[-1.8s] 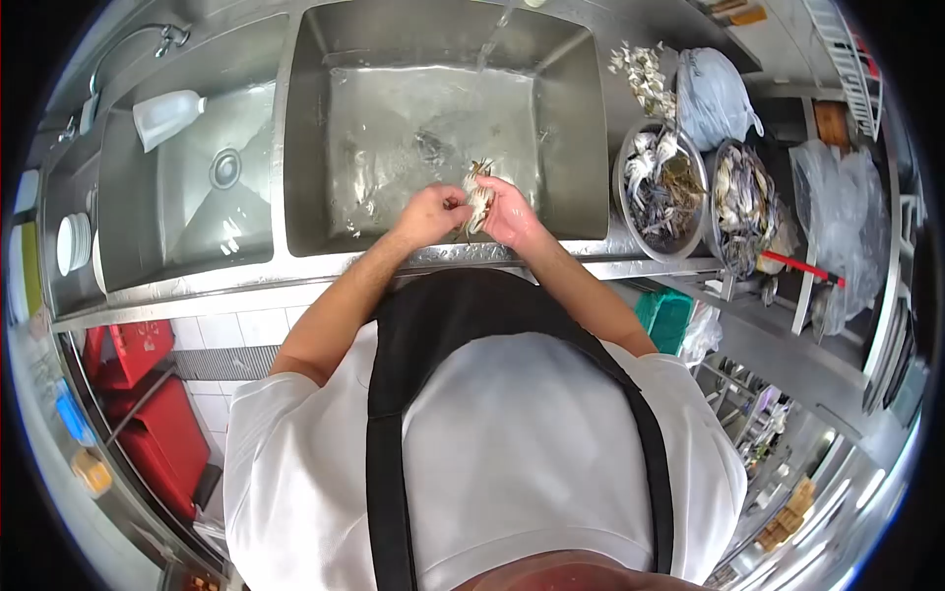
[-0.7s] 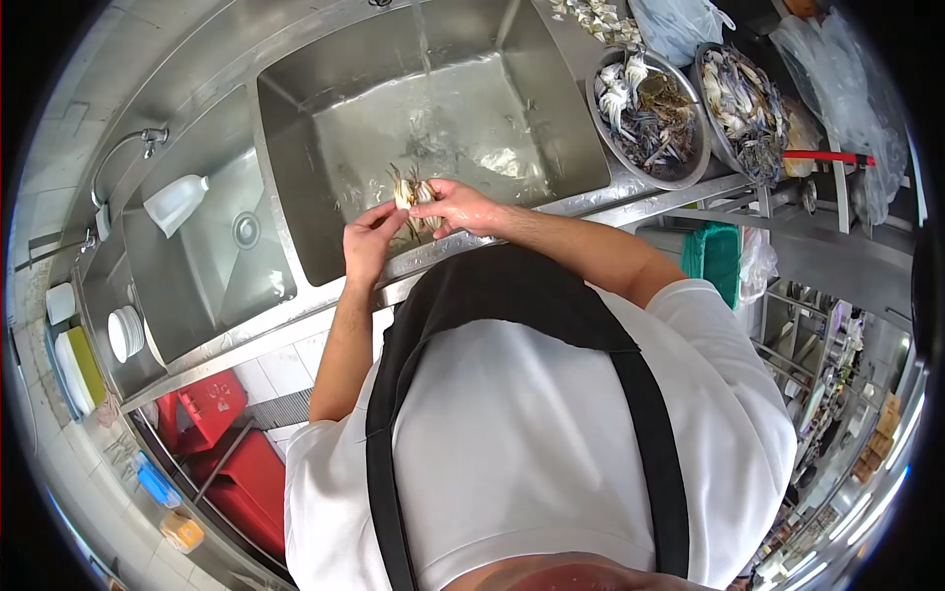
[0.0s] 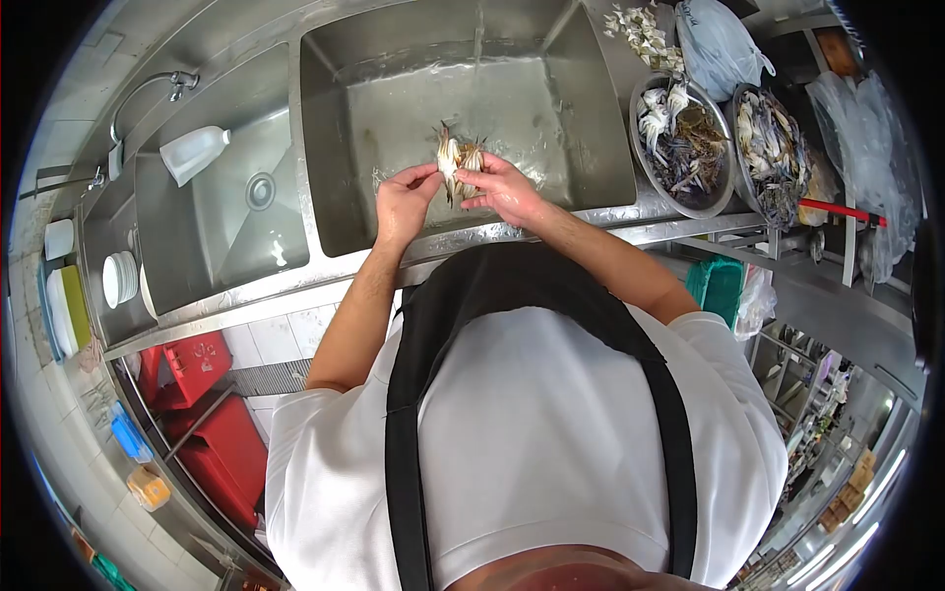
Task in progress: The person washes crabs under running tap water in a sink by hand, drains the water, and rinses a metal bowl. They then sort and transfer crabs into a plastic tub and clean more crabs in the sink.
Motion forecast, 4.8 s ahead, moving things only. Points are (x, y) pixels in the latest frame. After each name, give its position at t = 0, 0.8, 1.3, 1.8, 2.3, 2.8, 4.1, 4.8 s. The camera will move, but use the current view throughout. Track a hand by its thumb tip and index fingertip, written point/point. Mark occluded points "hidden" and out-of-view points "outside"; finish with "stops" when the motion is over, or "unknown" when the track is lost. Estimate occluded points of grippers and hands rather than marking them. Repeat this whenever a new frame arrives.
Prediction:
cream crab half with brown legs: (449, 161) (462, 164) (463, 156) (468, 164) (466, 172) (512, 149) (477, 31) (490, 39)
cream crab half with reddish-brown legs: (470, 163) (475, 158) (480, 153) (484, 151) (490, 147) (546, 129) (504, 18) (520, 27)
left hand: (440, 175)/(436, 170) (446, 167)/(442, 163) (456, 165)/(452, 157) (450, 166)/(450, 159) (450, 157)/(466, 159) (487, 92)/(489, 97) (478, 12)/(477, 17) (506, 13)/(498, 16)
right hand: (462, 172)/(457, 163) (460, 170)/(458, 159) (472, 161)/(465, 153) (467, 164)/(466, 156) (479, 157)/(474, 152) (534, 129)/(530, 128) (494, 13)/(495, 15) (518, 20)/(508, 21)

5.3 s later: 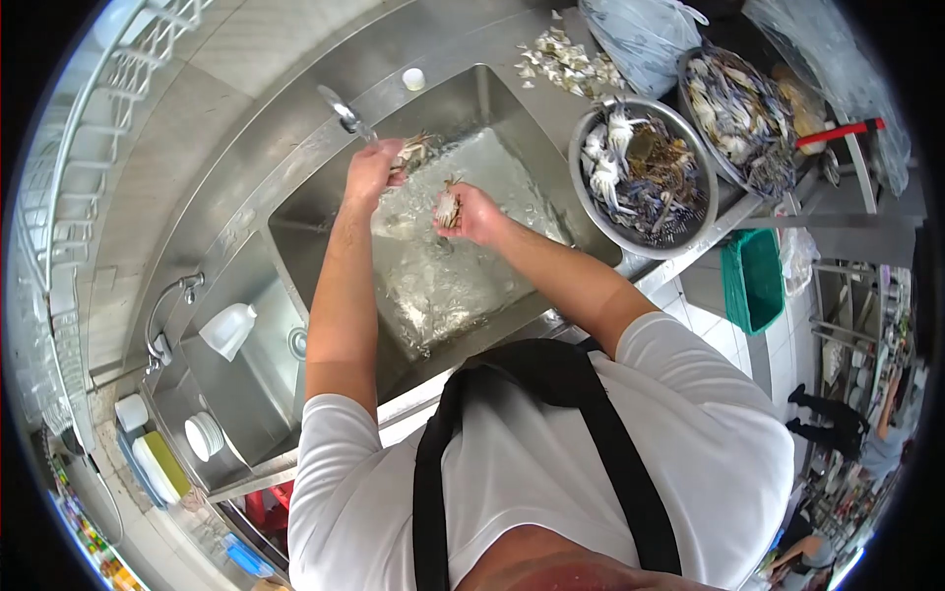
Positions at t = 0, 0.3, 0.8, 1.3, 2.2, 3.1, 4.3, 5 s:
cream crab half with brown legs: (415, 152) (516, 131) (631, 201) stops
cream crab half with reddish-brown legs: (447, 210) (450, 228) (407, 181) (397, 164) (409, 171) (408, 169) (406, 154) (384, 157)
left hand: (400, 144)/(404, 145) (510, 120)/(510, 112) (386, 135)/(388, 130) (392, 175)/(389, 173) (403, 179)/(400, 179) (404, 182)/(401, 179) (394, 167)/(398, 164) (379, 167)/(385, 166)
right hand: (450, 185)/(438, 196) (448, 225)/(444, 224) (406, 190)/(401, 184) (403, 171)/(400, 161) (414, 179)/(413, 167) (414, 180)/(412, 168) (411, 162)/(410, 151) (388, 164)/(387, 155)

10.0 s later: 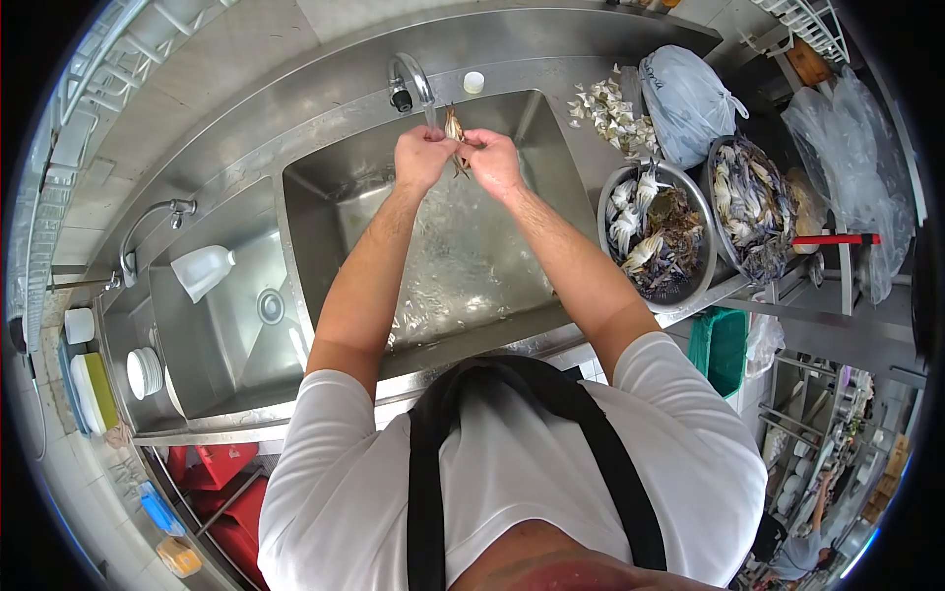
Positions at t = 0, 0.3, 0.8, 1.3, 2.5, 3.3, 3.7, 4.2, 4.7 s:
cream crab half with reddish-brown legs: (455, 139) (449, 142) (455, 144) (467, 143) (427, 152) (670, 209) stops
left hand: (452, 142)/(443, 143) (439, 144)/(436, 145) (443, 140)/(445, 134) (432, 147)/(435, 144) (365, 223)/(369, 221) (313, 266)/(288, 268) (308, 271)/(291, 272) stops
right hand: (455, 146)/(458, 141) (449, 150)/(450, 143) (456, 142)/(455, 140) (474, 142)/(466, 139) (409, 155)/(415, 148) (670, 236)/(670, 223) (470, 274)/(471, 268) (462, 252)/(467, 245) (442, 214)/(440, 203)

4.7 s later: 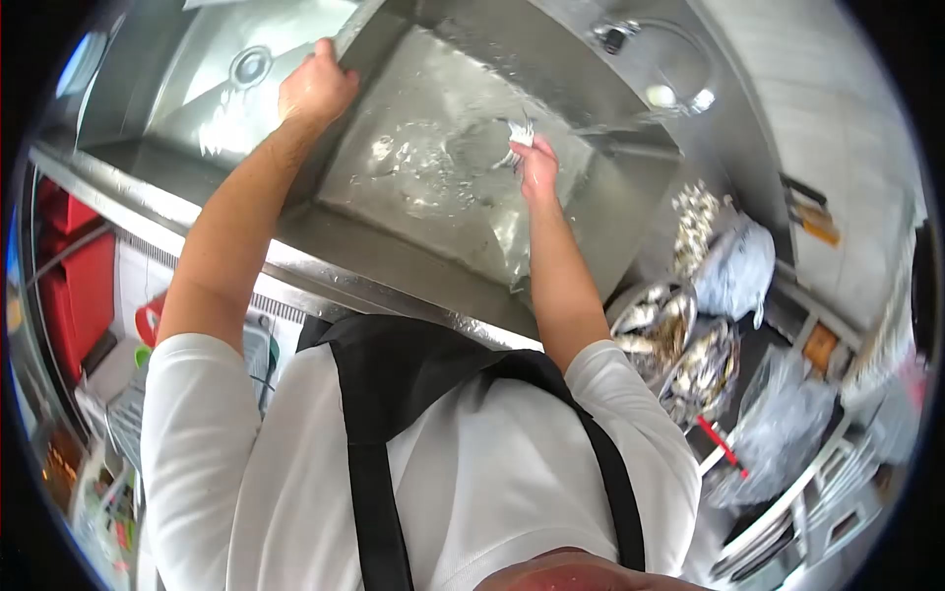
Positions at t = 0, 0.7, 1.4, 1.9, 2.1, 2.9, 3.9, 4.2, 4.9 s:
white crab half with blue legs: (520, 139) (516, 249) (523, 269) (525, 270) (520, 274) (512, 277) (523, 268) (526, 267) (512, 274)
left hand: (349, 72)/(325, 57) (496, 267)/(531, 246) (504, 279)/(515, 252) (507, 263)/(508, 251) (509, 257)/(516, 244) (505, 270)/(506, 256) (511, 276)/(508, 261) (508, 263)/(508, 251) (503, 274)/(501, 258)
right hand: (512, 144)/(519, 133) (521, 258)/(536, 213) (534, 276)/(533, 260) (533, 278)/(533, 263) (545, 283)/(546, 261) (530, 280)/(531, 264) (527, 273)/(535, 259) (538, 273)/(544, 259) (521, 287)/(530, 268)

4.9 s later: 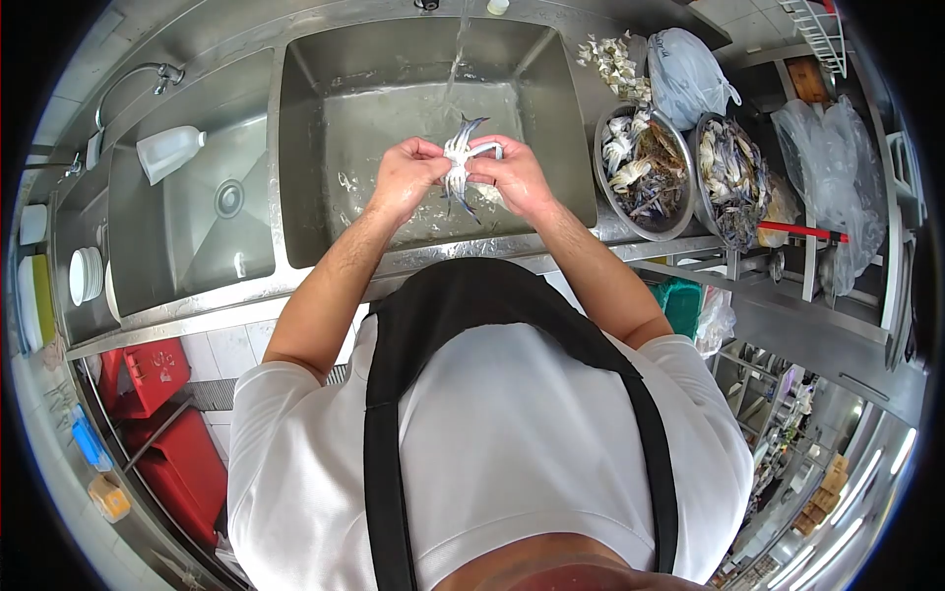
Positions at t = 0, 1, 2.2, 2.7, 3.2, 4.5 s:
white crab half with blue legs: (458, 160) (460, 160) (467, 149) (517, 124) (501, 128) (463, 44)
left hand: (449, 161)/(444, 156) (447, 166)/(445, 158) (451, 140)/(454, 139) (482, 100)/(478, 104) (510, 29)/(507, 23) (446, 42)/(441, 52)
right hand: (469, 161)/(468, 148) (463, 167)/(468, 150) (478, 147)/(483, 136) (522, 121)/(530, 119) (508, 126)/(513, 123) (463, 44)/(473, 36)

